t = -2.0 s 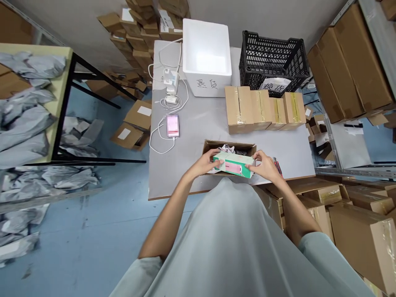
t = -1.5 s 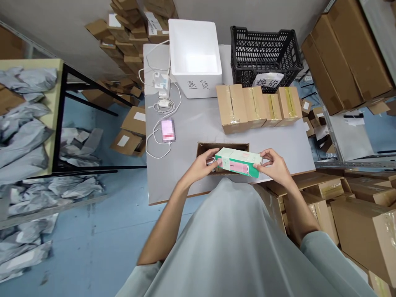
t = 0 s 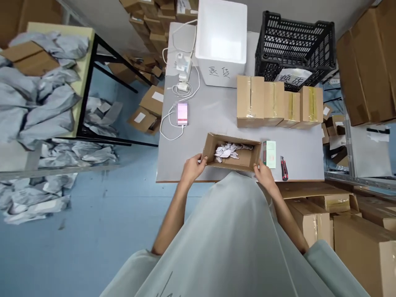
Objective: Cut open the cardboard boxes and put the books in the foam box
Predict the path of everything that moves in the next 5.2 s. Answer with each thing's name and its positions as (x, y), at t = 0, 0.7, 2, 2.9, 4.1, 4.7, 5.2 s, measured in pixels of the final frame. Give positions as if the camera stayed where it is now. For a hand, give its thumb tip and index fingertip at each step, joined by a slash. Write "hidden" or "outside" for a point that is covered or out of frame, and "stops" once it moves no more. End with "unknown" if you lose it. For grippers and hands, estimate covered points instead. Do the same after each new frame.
open cardboard box with crumpled paper: (231, 153) (185, 159) (185, 157) (168, 160) (157, 159) stops
green and pink product box: (270, 154) (270, 154) (270, 154) (270, 154) (268, 152) (252, 160) (239, 146)
left hand: (206, 158)/(205, 159) (160, 165)/(162, 163) (169, 155)/(173, 165) (134, 173)/(137, 173) (252, 161)/(253, 162) (243, 150)/(242, 139) (223, 153)/(225, 143)
right hand: (252, 164)/(252, 161) (215, 159)/(219, 161) (215, 165)/(218, 156) (195, 161)/(193, 155) (265, 163)/(274, 155) (258, 170)/(257, 156) (264, 138)/(258, 136)

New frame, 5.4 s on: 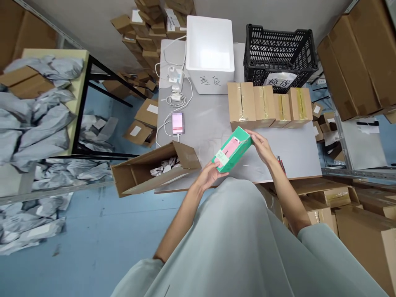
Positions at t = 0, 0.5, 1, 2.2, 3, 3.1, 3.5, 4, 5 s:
left hand: (219, 163)/(224, 157) (227, 165)/(224, 157) (220, 165)/(222, 156) (221, 170)/(222, 159) (224, 168)/(222, 159) (221, 167)/(222, 160) (223, 165)/(224, 158) (212, 153)/(223, 157) (228, 163)/(230, 158)
right hand: (250, 134)/(243, 132) (239, 134)/(241, 131) (234, 140)/(236, 130) (237, 143)/(238, 129) (237, 143)/(238, 134) (240, 142)/(239, 134) (233, 149)/(237, 139) (229, 164)/(229, 151) (243, 137)/(247, 131)

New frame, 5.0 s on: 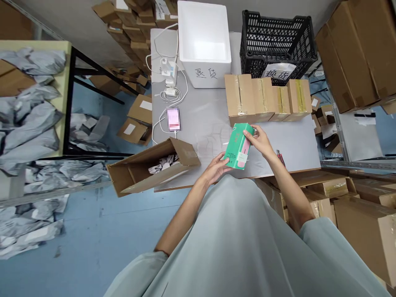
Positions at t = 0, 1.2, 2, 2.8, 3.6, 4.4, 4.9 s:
green and pink product box: (239, 146) (243, 126) (226, 126) (234, 123) (263, 70) (254, 31) (253, 48)
left hand: (228, 158)/(230, 153) (241, 140)/(236, 136) (219, 138)/(220, 134) (230, 136)/(228, 132) (264, 82)/(253, 81) (252, 47)/(253, 45) (248, 50)/(249, 45)
right hand: (244, 131)/(247, 125) (249, 143)/(249, 129) (225, 144)/(233, 132) (235, 141)/(239, 129) (266, 87)/(262, 79) (252, 45)/(250, 43) (255, 56)/(253, 56)

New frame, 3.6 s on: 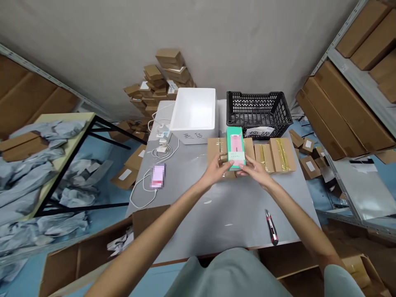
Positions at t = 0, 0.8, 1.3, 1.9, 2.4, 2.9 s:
open cardboard box with crumpled paper: (102, 256) (102, 256) (102, 256) (102, 256) (102, 256) (122, 249)
green and pink product box: (236, 148) (236, 106) (237, 117) (242, 119) stops
left hand: (234, 161)/(229, 154) (235, 117)/(236, 114) (230, 121)/(232, 116) (210, 210)/(213, 200) outside outside
right hand: (237, 165)/(237, 152) (235, 114)/(235, 112) (239, 122)/(238, 121) (234, 180)/(232, 177) (142, 265)/(156, 246) (94, 271)/(117, 275)

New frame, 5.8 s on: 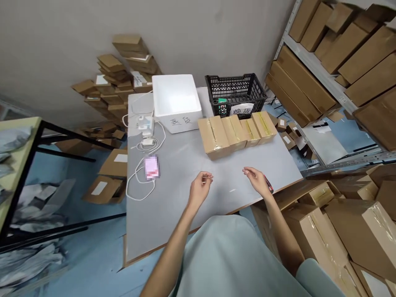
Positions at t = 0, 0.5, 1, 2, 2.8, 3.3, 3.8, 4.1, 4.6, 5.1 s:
small cardboard box with yellow tape: (264, 125) (262, 125) (262, 127) (218, 182) (211, 190) stops
left hand: (208, 178)/(210, 177) (258, 141)/(256, 136) (266, 136)/(262, 132) (197, 185)/(200, 178) (189, 206)/(188, 198) (186, 208)/(188, 202) (186, 210)/(185, 203) (185, 201)/(185, 199) (183, 204)/(185, 200) (190, 211)/(189, 203)
right hand: (245, 171)/(242, 170) (262, 138)/(271, 132) (267, 132)/(271, 133) (202, 210)/(206, 207) (223, 190)/(227, 181) (225, 190)/(227, 184) (225, 196)/(225, 188) (222, 185)/(224, 182) (226, 186)/(226, 183) (225, 194)/(226, 186)

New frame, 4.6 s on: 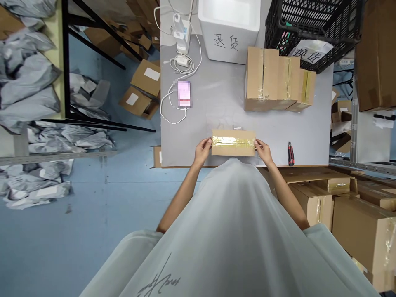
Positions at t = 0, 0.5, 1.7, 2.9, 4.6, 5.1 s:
small cardboard box with yellow tape: (233, 143) (233, 140) (235, 140) (243, 139) (237, 140) (236, 140)
left hand: (210, 141)/(211, 139) (215, 150)/(213, 143) (217, 140)/(215, 137) (231, 139)/(227, 137) (229, 138)/(224, 127) (222, 125)/(226, 129)
right hand: (255, 142)/(252, 139) (252, 149)/(252, 141) (253, 142)/(253, 135) (260, 142)/(256, 135) (244, 162)/(247, 146) (254, 128)/(247, 128)

